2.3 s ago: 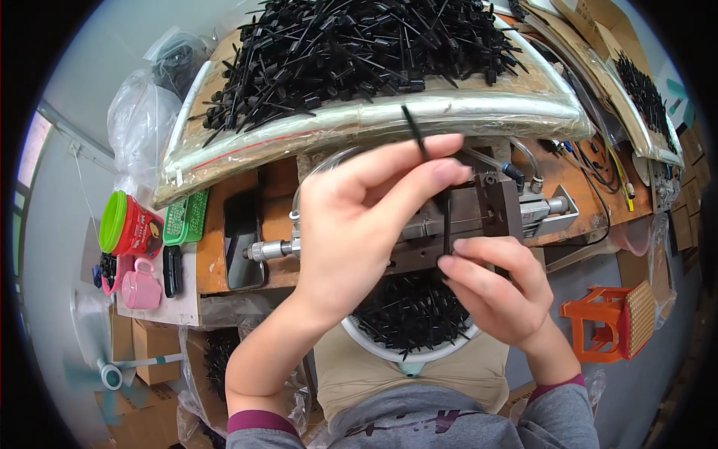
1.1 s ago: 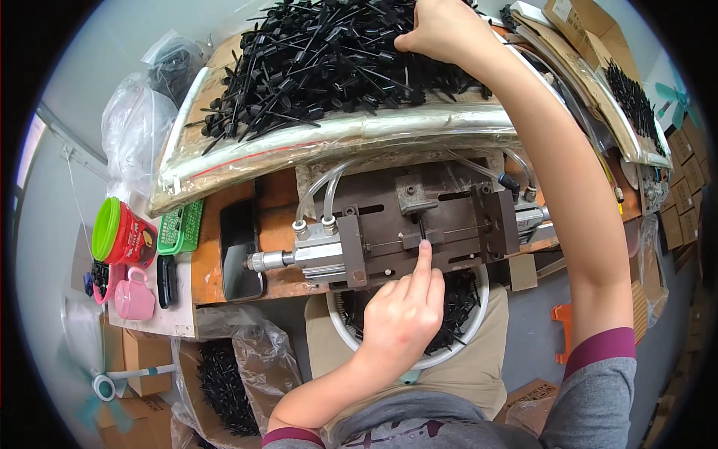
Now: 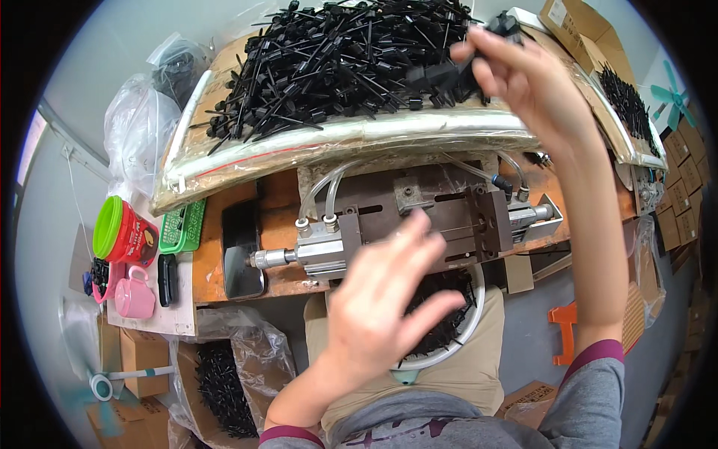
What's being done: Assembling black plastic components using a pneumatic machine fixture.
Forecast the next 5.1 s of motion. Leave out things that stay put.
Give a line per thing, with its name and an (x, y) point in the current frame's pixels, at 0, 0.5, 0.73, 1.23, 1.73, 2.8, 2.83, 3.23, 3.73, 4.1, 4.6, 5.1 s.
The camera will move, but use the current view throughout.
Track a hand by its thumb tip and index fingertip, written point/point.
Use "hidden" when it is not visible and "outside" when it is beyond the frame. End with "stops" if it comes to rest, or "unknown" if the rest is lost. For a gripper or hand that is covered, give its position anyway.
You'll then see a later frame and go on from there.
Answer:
bunch of black plastic wands: (462, 67) (513, 184) (520, 230) (475, 272) (507, 265) (496, 250) (496, 250) (427, 240) (418, 230) hidden hidden hidden
black plastic wand with cap: hidden (426, 253) (422, 238) (424, 247) hidden hidden hidden hidden hidden hidden hidden hidden
black plastic wand with cap: hidden hidden hidden (466, 278) (419, 234) (418, 233) (419, 233) hidden hidden hidden hidden hidden
black plastic wand with cap: hidden hidden hidden hidden hidden hidden hidden hidden (444, 67) (414, 216) (420, 225) hidden
left hand: (443, 295)/(433, 243) (431, 311)/(432, 285) (425, 295)/(427, 277) (454, 314)/(460, 276) (424, 291)/(425, 271) (428, 291)/(425, 270) (428, 291)/(425, 270) (440, 92)/(441, 82) (443, 83)/(442, 62) (421, 285)/(425, 257) (423, 287)/(423, 273) (444, 271)/(440, 231)
right hand: (480, 33)/(464, 47) (506, 179)/(494, 172) (501, 226)/(498, 210) (469, 299)/(468, 276) (482, 271)/(491, 248) (468, 287)/(485, 245) (468, 287)/(484, 250) (445, 297)/(444, 284) (431, 292)/(437, 277) (426, 117)/(432, 99) (388, 74)/(383, 49) (459, 178)/(440, 190)

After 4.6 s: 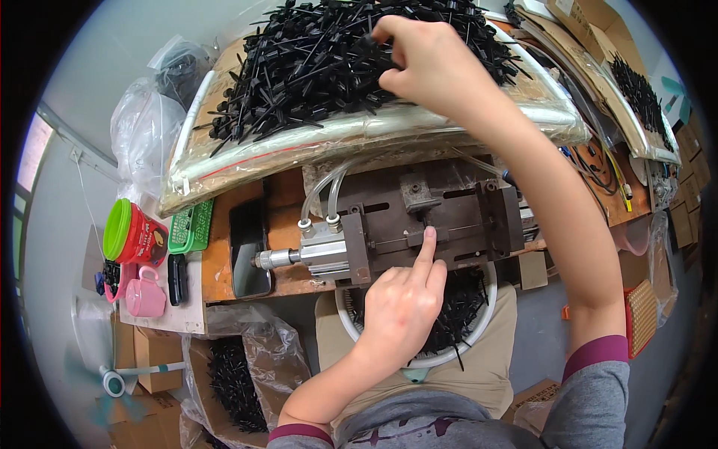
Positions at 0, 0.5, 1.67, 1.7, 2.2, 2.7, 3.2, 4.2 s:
bunch of black plastic wands: hidden (461, 201) (477, 262) (477, 264) (507, 255) (528, 214) (532, 220) (424, 230)
black plastic wand with cap: hidden hidden hidden hidden hidden (453, 279) (427, 228) hidden
left hand: (431, 287)/(431, 272) (450, 272)/(444, 231) (438, 314)/(429, 277) (437, 315)/(428, 277) (436, 320)/(437, 269) (441, 330)/(451, 307) (434, 289)/(436, 269) (382, 68)/(359, 59)
right hand: (388, 67)/(382, 41) (463, 175)/(445, 187) (470, 266)/(454, 255) (468, 271)/(454, 257) (479, 269)/(483, 254) (539, 209)/(515, 189) (583, 228)/(525, 193) (445, 287)/(443, 278)

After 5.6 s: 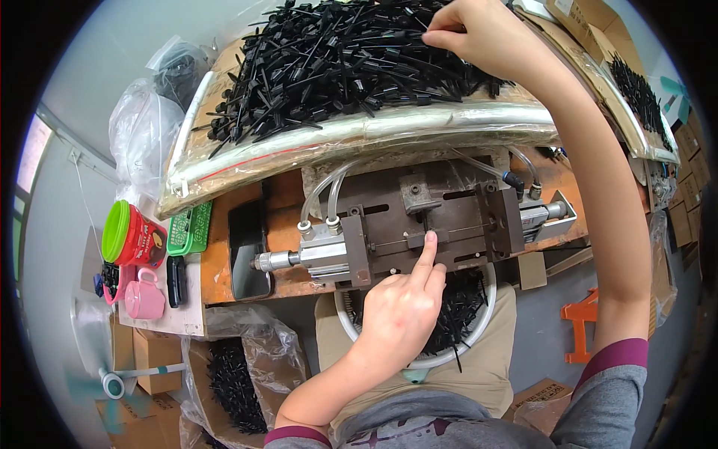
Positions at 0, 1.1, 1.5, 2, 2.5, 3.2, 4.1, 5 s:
bunch of black plastic wands: hidden hidden hidden (482, 253) (501, 258) (535, 255) (542, 264) (498, 260)
black plastic wand with cap: hidden hidden hidden hidden (427, 270) (428, 232) (430, 232) hidden
left hand: (436, 291)/(433, 275) (437, 290)/(434, 274) (435, 288)/(434, 273) (450, 326)/(439, 269) (440, 320)/(437, 296) (433, 293)/(433, 271) (443, 288)/(437, 271) (441, 312)/(444, 287)
right hand: (434, 46)/(442, 38) (393, 44)/(396, 31) (436, 12)/(436, 9) (469, 263)/(457, 259) (505, 265)/(507, 235) (530, 241)/(526, 237) (544, 243)/(529, 227) (489, 262)/(500, 247)

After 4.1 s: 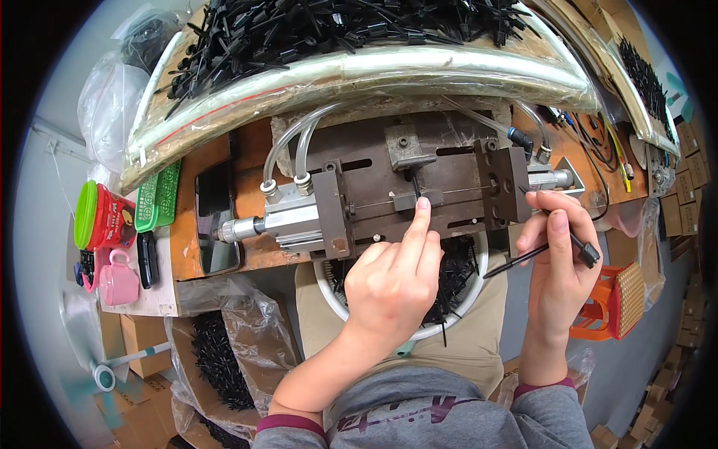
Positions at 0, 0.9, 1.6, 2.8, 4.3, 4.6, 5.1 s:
bunch of black plastic wands: (552, 238) (503, 229) (534, 222) hidden hidden hidden hidden
black plastic wand with cap: hidden (419, 217) (418, 190) hidden hidden hidden hidden
black plastic wand with cap: hidden hidden hidden hidden hidden outside (418, 196)
left hand: (433, 258)/(427, 238) (433, 287)/(437, 260) (425, 262)/(423, 240) (410, 221)/(409, 175) outside outside (422, 274)/(425, 251)
right hand: (556, 214)/(538, 194) (491, 231)/(507, 215) (513, 264)/(525, 230) (439, 131)/(453, 110) (431, 260)/(430, 247) (428, 260)/(430, 244) (377, 19)/(384, 4)

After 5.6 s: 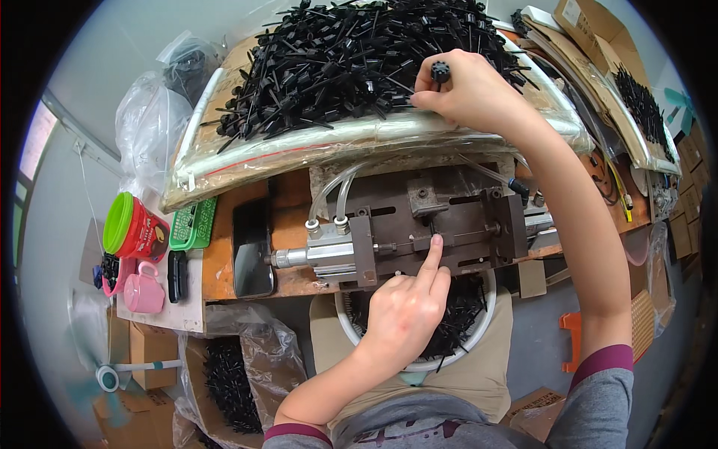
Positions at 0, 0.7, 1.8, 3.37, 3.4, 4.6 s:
black plastic wand with cap: (440, 76) (506, 264) (477, 277) hidden hidden hidden
black plastic wand with cap: hidden hidden hidden (430, 84) (430, 83) (509, 253)
left hand: (437, 292)/(436, 278) (456, 308)/(458, 281) (463, 176)/(447, 162) (440, 294)/(439, 275) (440, 294)/(440, 273) (444, 288)/(451, 268)
right hand: (417, 95)/(426, 95) (464, 285)/(464, 285) (470, 299)/(478, 284) (444, 93)/(446, 84) (448, 95)/(447, 87) (496, 278)/(504, 232)

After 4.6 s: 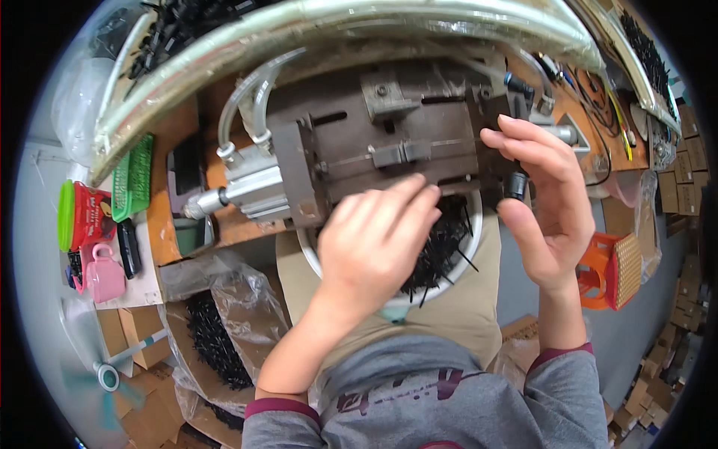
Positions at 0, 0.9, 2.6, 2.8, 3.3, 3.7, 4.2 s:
black plastic wand with cap: (516, 174) (402, 138) hidden hidden hidden hidden hidden
black plastic wand with cap: hidden hidden (397, 154) (402, 145) (402, 139) hidden hidden
black plastic wand with cap: hidden hidden hidden hidden outside outside (407, 151)
left hand: (423, 216)/(431, 191) (407, 286)/(420, 272) (402, 257)/(402, 231) (415, 229)/(415, 205) (419, 223)/(414, 199) outside outside
right hand: (496, 207)/(508, 142) (429, 217)/(420, 199) outside outside outside (441, 14)/outside (430, 231)/(427, 211)

